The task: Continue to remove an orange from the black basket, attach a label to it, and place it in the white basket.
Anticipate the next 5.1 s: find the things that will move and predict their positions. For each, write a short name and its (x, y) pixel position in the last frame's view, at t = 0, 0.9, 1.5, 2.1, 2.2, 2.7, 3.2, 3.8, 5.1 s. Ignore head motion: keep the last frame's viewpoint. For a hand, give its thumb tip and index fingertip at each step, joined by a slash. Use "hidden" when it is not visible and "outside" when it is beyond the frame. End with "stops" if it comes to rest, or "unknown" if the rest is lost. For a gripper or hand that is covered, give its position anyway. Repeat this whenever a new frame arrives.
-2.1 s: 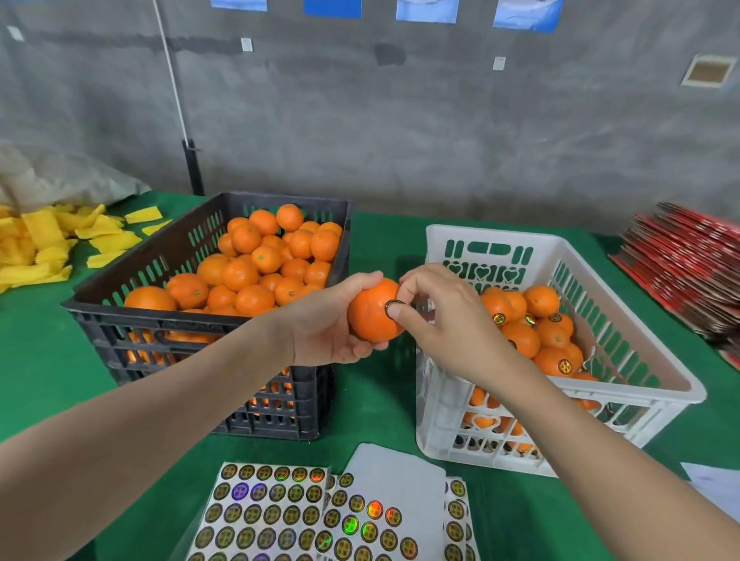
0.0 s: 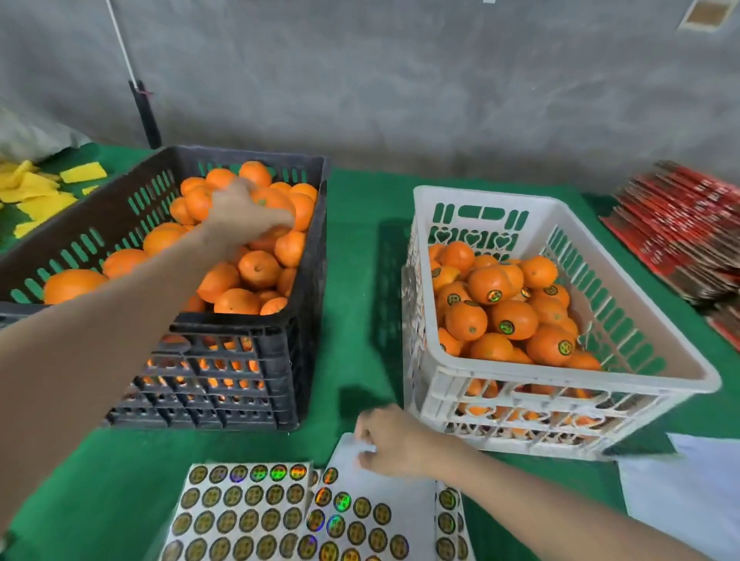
orange: (269, 212) (365, 464) (349, 437) (341, 437) (345, 443) (360, 457) (363, 453) (436, 328) hidden
partly used white sticker sheet: (368, 507) outside (397, 527) (419, 542) (401, 534) (351, 539) (356, 535) (410, 455) (411, 281)
round holographic sticker: hidden hidden (364, 484) (358, 504) (386, 474) (384, 466) (379, 446) (453, 323) hidden
left hand: (291, 210)/(257, 185) (383, 473)/(378, 444) (359, 414)/(374, 462) (349, 412)/(371, 466) (366, 431)/(361, 441) (380, 490)/(389, 445) (383, 474)/(399, 439) (410, 312)/(432, 364) (378, 261)/(402, 267)
right hand: (355, 448)/(364, 434) (410, 431)/(394, 416) (367, 482)/(364, 477) (369, 492)/(358, 489) (388, 470)/(378, 471) (372, 449)/(381, 464) (366, 437)/(373, 430) (423, 364)/(429, 287) (400, 299)/(402, 289)

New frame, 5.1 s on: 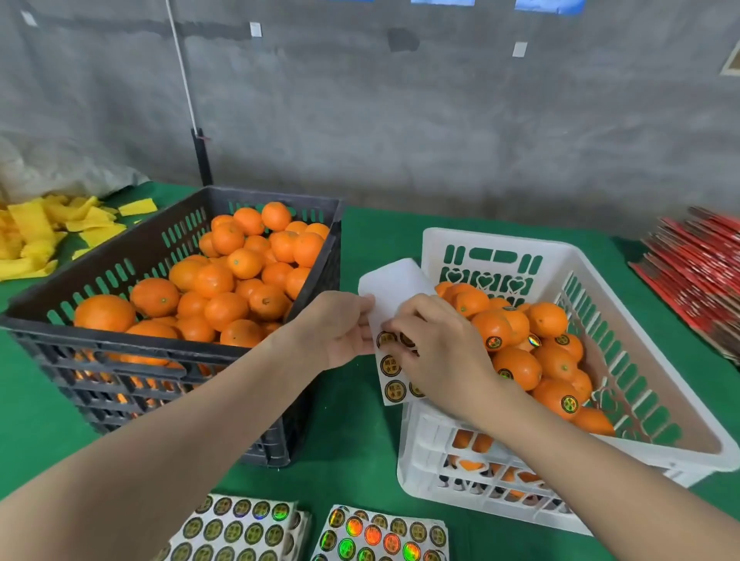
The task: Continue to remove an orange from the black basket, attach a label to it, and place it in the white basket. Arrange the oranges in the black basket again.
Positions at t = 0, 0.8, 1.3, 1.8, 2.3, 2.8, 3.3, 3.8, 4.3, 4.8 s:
orange: hidden hidden hidden (224, 274) (257, 324) (303, 376) (369, 382) (572, 339) (569, 363) (565, 387)
partly used white sticker sheet: (395, 324) (361, 442) (351, 510) (365, 559) outside stops
round holographic sticker: (387, 340) (324, 293) (311, 348) (322, 402) (351, 377) (347, 354) (375, 369) hidden hidden hidden
left hand: (367, 302)/(389, 309) (307, 374)/(331, 400) unknown
right hand: (383, 341)/(387, 331) (317, 366)/(311, 284) (299, 424)/(309, 344) (309, 481)/(324, 398) (351, 391)/(349, 374) (350, 340)/(346, 353) (374, 358)/(433, 279) (538, 344)/(557, 311) (513, 315)/(516, 288) (277, 259)/(277, 244)

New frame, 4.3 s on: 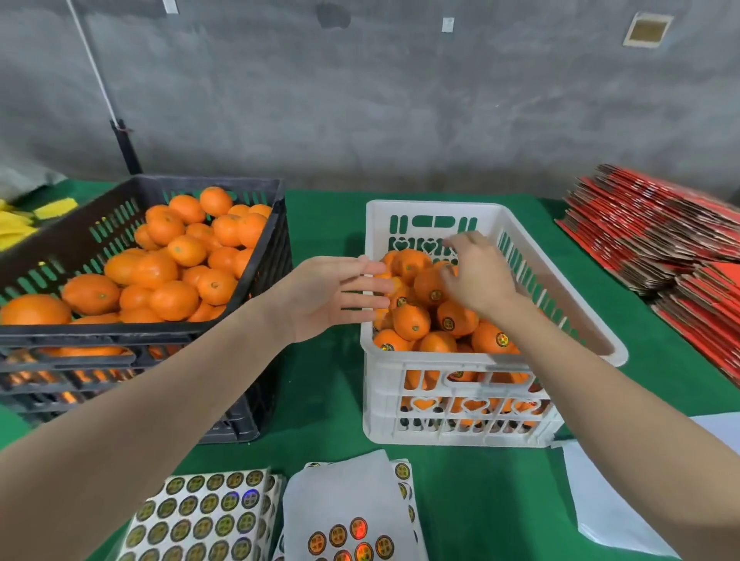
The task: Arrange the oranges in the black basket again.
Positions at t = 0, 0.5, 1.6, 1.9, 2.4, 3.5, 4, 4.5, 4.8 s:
orange: (507, 301) (526, 324) stops
orange: hidden hidden hidden hidden hidden (213, 216) (177, 231) (190, 243) (179, 257)
left hand: (368, 258)/(385, 269) (121, 244)/(140, 240) unknown
right hand: (446, 265)/(448, 241) (217, 237)/(216, 223) (178, 252)/(200, 242) (175, 254)/(190, 247) (238, 236)/(238, 200) (214, 236)/(202, 200) (177, 249)/(162, 215) (184, 240)/(185, 231) (169, 235)/(180, 249)

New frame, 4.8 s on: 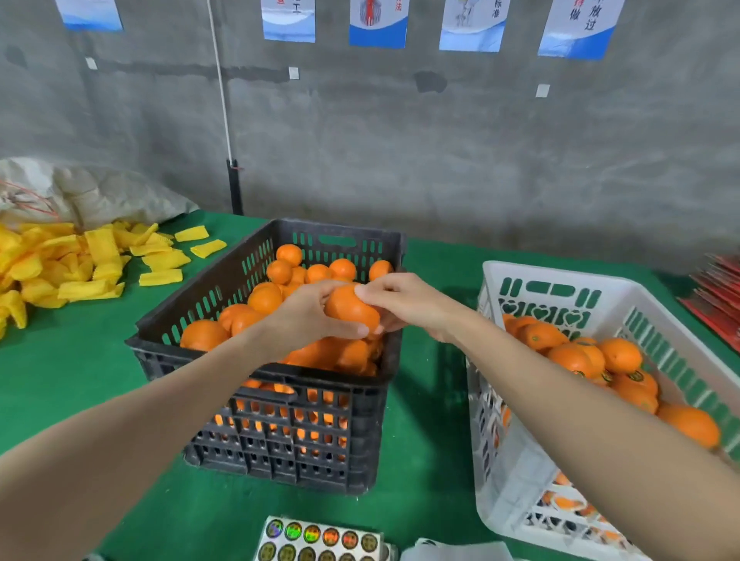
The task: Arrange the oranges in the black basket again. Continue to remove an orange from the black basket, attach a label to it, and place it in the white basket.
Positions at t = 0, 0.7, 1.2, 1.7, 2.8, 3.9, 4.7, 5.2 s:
orange: (353, 310) (458, 455) (481, 502) (477, 465) (442, 402) (444, 396) (474, 427) (485, 423)
partly used white sticker sheet: (460, 554) outside outside outside (522, 522) (521, 511) (558, 537) (578, 543)
round holographic sticker: hidden hidden hidden hidden (473, 454) (487, 433) (513, 359) (500, 421)
left hand: (369, 329)/(365, 291) (489, 489)/(457, 445) (513, 540)/(488, 494) (517, 500)/(480, 472) (467, 415)/(458, 375) (471, 394)/(465, 381) (489, 451)/(476, 433) (503, 444)/(492, 416)
right hand: (351, 290)/(353, 303) outside (465, 478)/(465, 475) (476, 407)/(482, 388) (473, 446)/(469, 437) (492, 429)/(499, 438) (510, 411)/(513, 352) (494, 405)/(507, 421)

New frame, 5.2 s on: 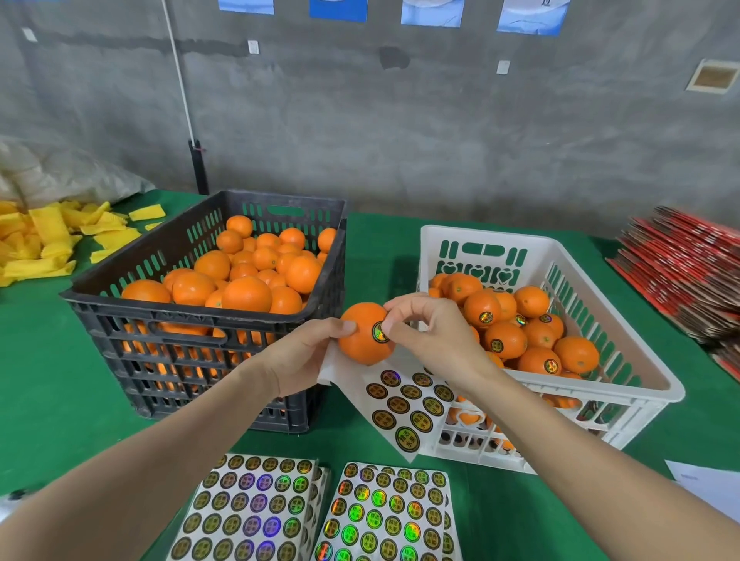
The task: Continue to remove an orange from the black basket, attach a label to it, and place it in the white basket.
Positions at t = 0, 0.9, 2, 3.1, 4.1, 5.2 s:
orange: (367, 333) (514, 280) hidden hidden hidden hidden
orange: hidden hidden hidden (293, 273) (319, 273) (381, 319)
partly used white sticker sheet: (397, 391) (397, 337) (383, 288) (384, 352) (350, 484) (350, 484)
round holographic sticker: (380, 332) (516, 277) hidden hidden hidden hidden
round holographic sticker: hidden hidden (429, 301) hidden (377, 296) (390, 324)
left hand: (364, 338)/(385, 335) (379, 314)/(390, 293) (348, 265)/(407, 270) (287, 247)/(297, 266) (310, 261)/(322, 245) (377, 322)/(396, 291)
right hand: (380, 323)/(381, 329) (490, 284)/(517, 265) (427, 304)/(424, 284) (380, 306)/(382, 242) (384, 300)/(380, 293) (383, 315)/(418, 248)

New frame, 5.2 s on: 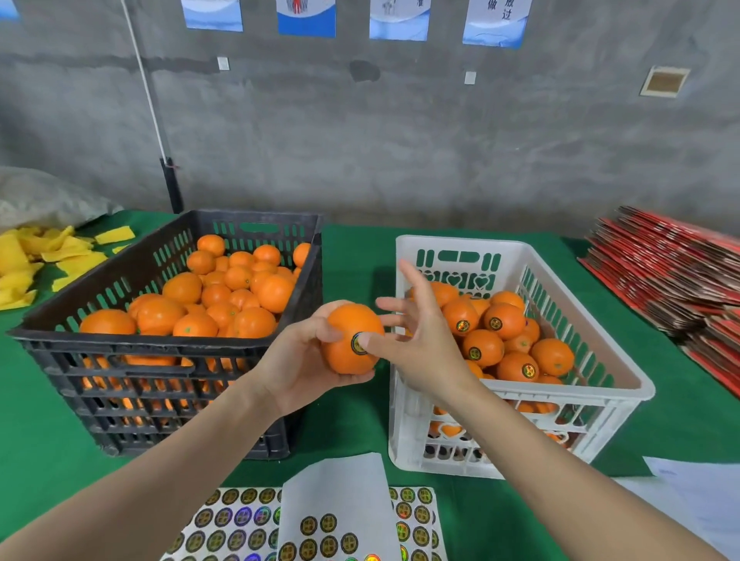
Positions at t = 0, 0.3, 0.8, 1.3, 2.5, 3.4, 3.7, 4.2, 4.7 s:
orange: (351, 339) (393, 324) (474, 279) hidden hidden hidden hidden hidden hidden
orange: hidden hidden hidden hidden (311, 415) (319, 355) (317, 350) (324, 347) (331, 366)
partly used white sticker sheet: (338, 517) (338, 517) (338, 517) (338, 517) (340, 511) (363, 391) (350, 386) (352, 389) (370, 390)
round holographic sticker: (361, 344) (402, 328) (475, 278) hidden hidden hidden hidden hidden hidden
round holographic sticker: hidden hidden hidden hidden (322, 502) (355, 377) (359, 372) (363, 374) (366, 341)
left hand: (347, 343)/(366, 309) (389, 327)/(409, 298) (436, 312)/(443, 309) (350, 275)/(361, 272) (322, 424)/(339, 409) (320, 356)/(346, 339) (317, 348)/(342, 331) (328, 331)/(347, 331) (347, 370)/(355, 363)
right hand: (353, 335)/(386, 264) (375, 342)/(385, 285) (463, 285)/(476, 259) (429, 254)/(436, 228) (335, 421)/(337, 426) (354, 371)/(353, 357) (358, 374)/(360, 363) (365, 370)/(365, 368) (369, 335)/(368, 337)

